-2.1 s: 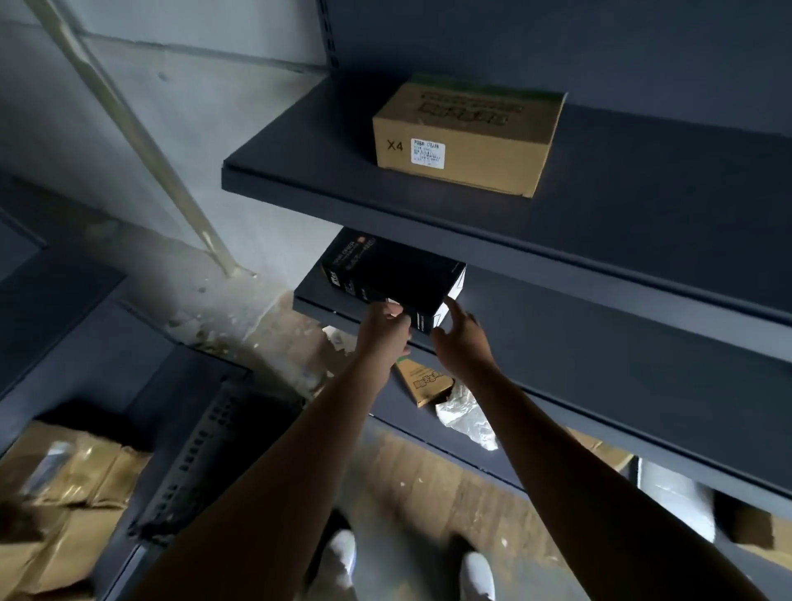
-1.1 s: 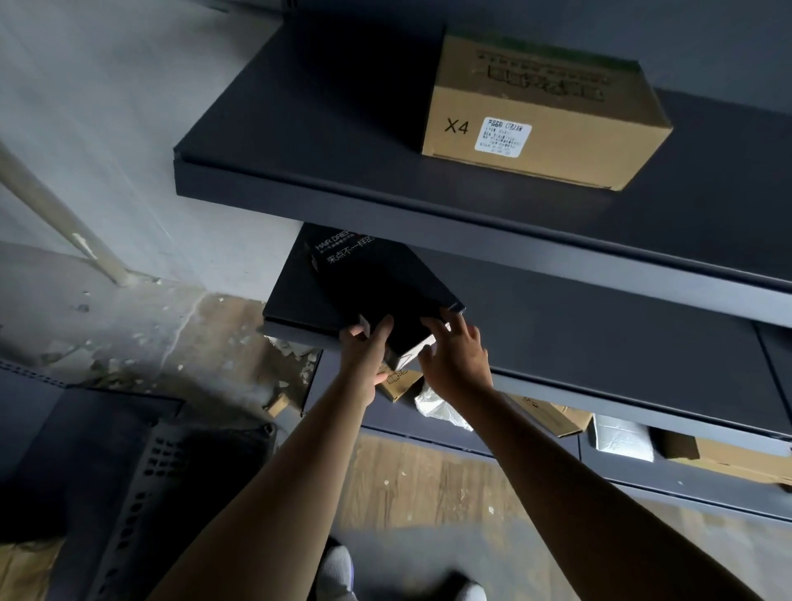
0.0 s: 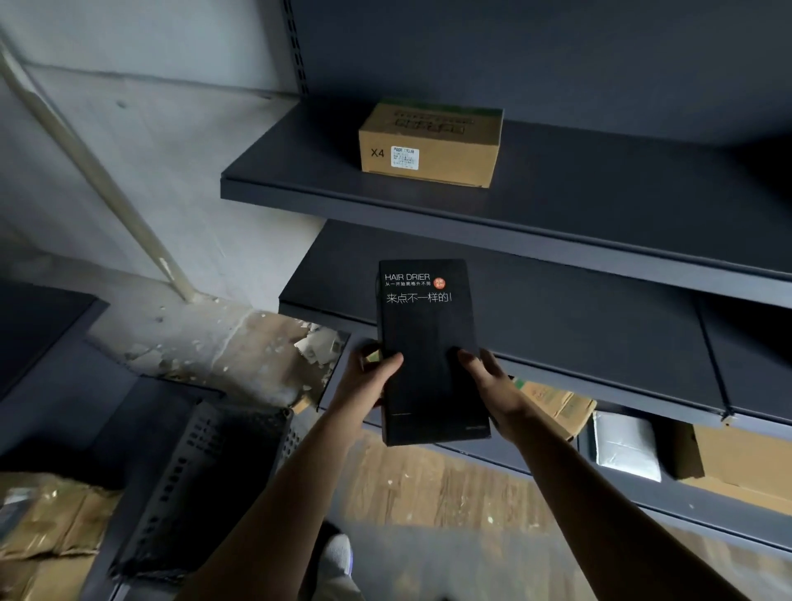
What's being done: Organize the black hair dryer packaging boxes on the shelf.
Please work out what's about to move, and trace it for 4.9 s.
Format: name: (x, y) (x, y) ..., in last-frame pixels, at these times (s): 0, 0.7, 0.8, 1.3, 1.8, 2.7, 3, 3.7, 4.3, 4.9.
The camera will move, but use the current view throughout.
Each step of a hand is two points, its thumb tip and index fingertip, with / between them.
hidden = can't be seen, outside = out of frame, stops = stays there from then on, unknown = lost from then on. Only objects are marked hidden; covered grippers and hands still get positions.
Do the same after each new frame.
black hair dryer box: (431, 351) (424, 362) (417, 365) (401, 370) (399, 361) (408, 356) (402, 348) (396, 345) (387, 356) (403, 379)
left hand: (403, 355)/(390, 346) (387, 367)/(389, 355) (380, 371)/(379, 359) (417, 370)/(385, 352) (379, 361)/(383, 348) (361, 363)/(375, 361) (359, 362)/(365, 350) (380, 343)/(390, 340) (385, 346)/(370, 345) (362, 340)/(356, 365)
right hand: (459, 350)/(454, 342) (459, 365)/(459, 351) (449, 370)/(444, 354) (424, 370)/(436, 354) (430, 353)/(420, 343) (447, 359)/(432, 352) (436, 363)/(443, 333) (410, 369)/(421, 332) (427, 369)/(404, 349) (447, 349)/(433, 380)

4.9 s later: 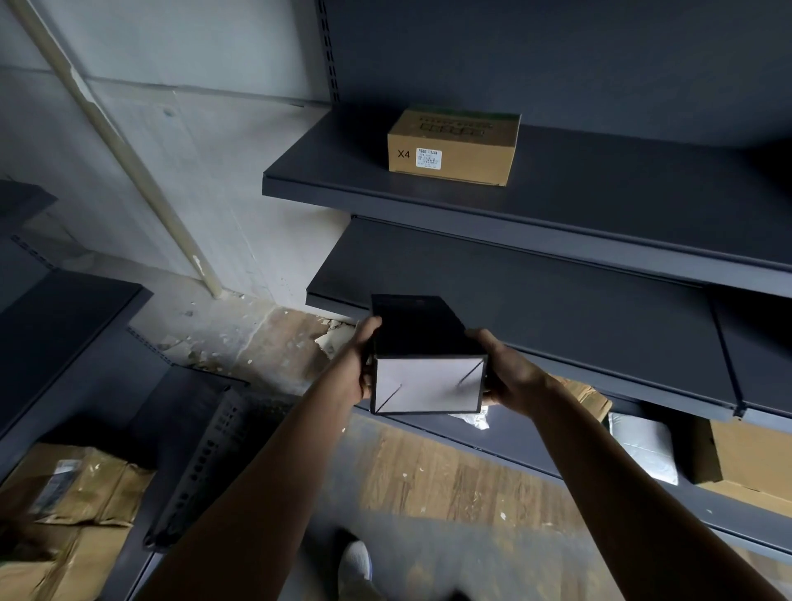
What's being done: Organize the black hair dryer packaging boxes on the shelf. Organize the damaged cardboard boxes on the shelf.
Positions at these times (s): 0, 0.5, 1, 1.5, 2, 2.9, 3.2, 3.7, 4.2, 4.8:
black hair dryer box: (424, 356) (433, 360) (434, 342) (420, 331) (432, 355) (403, 296) (403, 275) (400, 260) (400, 260) hidden
left hand: (387, 321)/(382, 343) (394, 380)/(398, 334) (409, 371)/(390, 313) (406, 365)/(388, 325) (393, 376)/(397, 366) (404, 294)/(394, 318) (399, 296)/(401, 304) (421, 296)/(431, 293) (597, 311)/(612, 312) outside
right hand: (465, 331)/(451, 360) (449, 339)/(460, 327) (449, 369)/(467, 331) (455, 344)/(468, 305) (486, 401)/(488, 344) (416, 313)/(424, 326) (410, 299)/(414, 309) (443, 294)/(449, 287) (655, 311)/(655, 306) outside

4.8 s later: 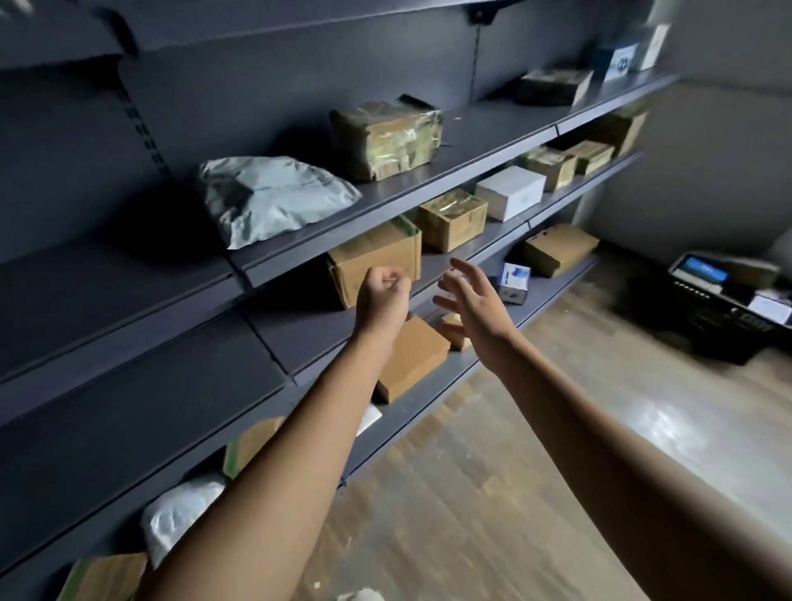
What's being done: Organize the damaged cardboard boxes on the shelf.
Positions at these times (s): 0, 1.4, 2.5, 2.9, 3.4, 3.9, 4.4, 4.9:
left hand: (399, 281)/(403, 273) (689, 149)/(688, 146) (591, 225)/(589, 224) (564, 249)/(559, 246) (563, 258)/(543, 258) (557, 257)/(547, 257) (547, 247)/(539, 254) (550, 247)/(534, 252)
right hand: (444, 271)/(445, 259) (733, 135)/(727, 137) (613, 217)/(609, 214) (583, 239)/(579, 235) (573, 251)/(569, 246) (586, 241)/(588, 241) (589, 234)/(587, 231) (593, 233)/(591, 238)

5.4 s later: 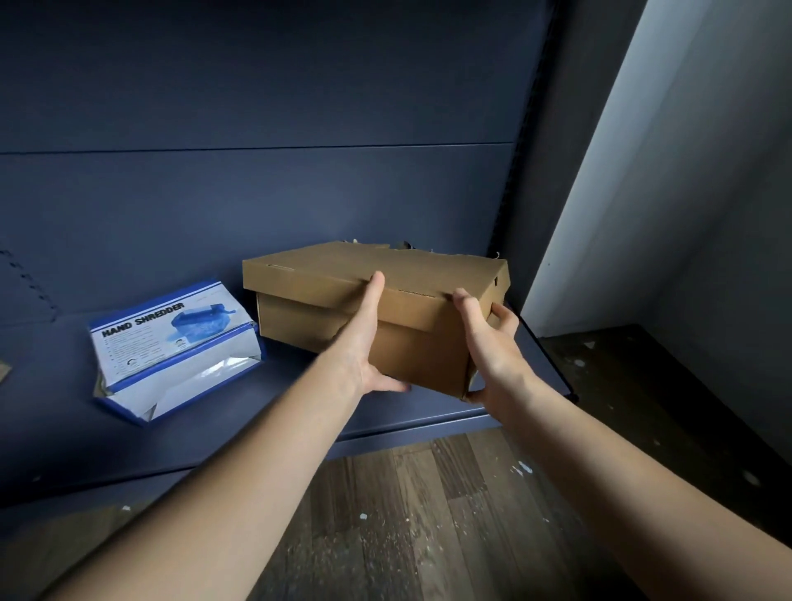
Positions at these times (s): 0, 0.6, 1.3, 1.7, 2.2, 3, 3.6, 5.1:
torn brown cardboard shoe box: (377, 310) (378, 324) (406, 328) (416, 335) (405, 321) (403, 331) (429, 352) (388, 338)
left hand: (395, 262)/(381, 320) (378, 302)/(355, 338) (353, 283)/(365, 318) (327, 276)/(363, 307) (339, 293)/(322, 342) (382, 325)/(373, 355) (337, 338)/(336, 358) (352, 300)/(350, 344)
right hand: (460, 290)/(487, 301) (487, 311)/(499, 318) (501, 307)/(485, 328) (505, 308)/(473, 349) (484, 295)/(453, 329) (477, 312)/(494, 328) (550, 293)/(553, 325) (486, 327)/(493, 358)

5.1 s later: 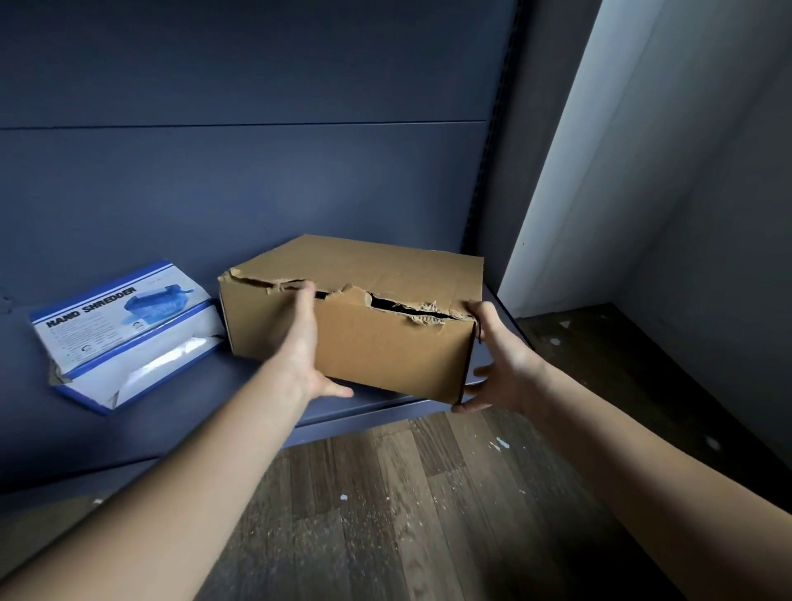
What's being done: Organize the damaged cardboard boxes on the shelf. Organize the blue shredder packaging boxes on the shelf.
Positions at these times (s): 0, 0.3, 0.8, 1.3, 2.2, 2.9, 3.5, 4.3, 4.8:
torn brown cardboard shoe box: (359, 316) (369, 305) (358, 302) (376, 310) (368, 290) (408, 295) (402, 289) stops
blue and white hand shredder box: (126, 335) (126, 335) (126, 335) (126, 335) (126, 335) (126, 335) (126, 335) (127, 330) (103, 317)
left hand: (321, 279)/(323, 325) (366, 298)/(364, 341) (375, 302)/(388, 332) (304, 309)/(263, 299) (247, 221)/(232, 235) (312, 314)/(311, 291) (186, 304)/(190, 292) (75, 339)/(68, 353) (27, 339)/(37, 323)
right hand: (457, 303)/(466, 334) (417, 314)/(434, 342) (382, 347)/(447, 266) (466, 324)/(485, 277) (477, 238)/(478, 246) (482, 306)/(501, 293) (298, 309)/(291, 280) (192, 306)/(223, 288) (179, 305)/(189, 319)

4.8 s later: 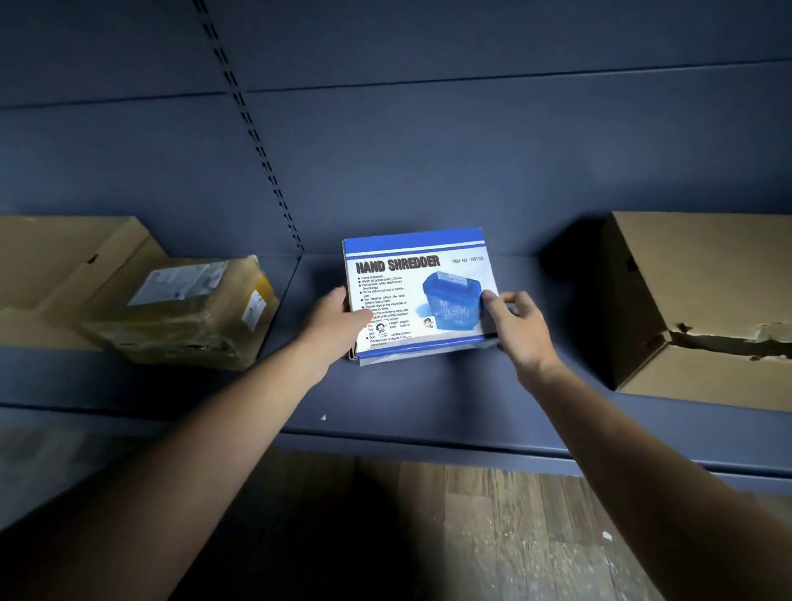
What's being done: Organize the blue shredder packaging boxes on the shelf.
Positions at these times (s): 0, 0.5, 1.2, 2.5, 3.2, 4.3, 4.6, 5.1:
blue and white hand shredder box: (418, 295) (443, 291) (415, 291) (444, 272) (463, 272) (438, 270) (445, 280) (448, 301)
left hand: (368, 310)/(373, 295) (376, 306)/(386, 283) (358, 300)/(347, 268) (392, 280)/(400, 261) (349, 269)/(353, 246) (368, 292)/(370, 266) (354, 296)/(359, 260) (382, 265)/(389, 287)
right hand: (483, 292)/(490, 309) (502, 302)/(510, 289) (468, 303)/(471, 298) (497, 292)/(528, 278) (536, 298)/(540, 279) (499, 297)/(500, 281) (549, 288)/(561, 281) (524, 300)/(537, 312)

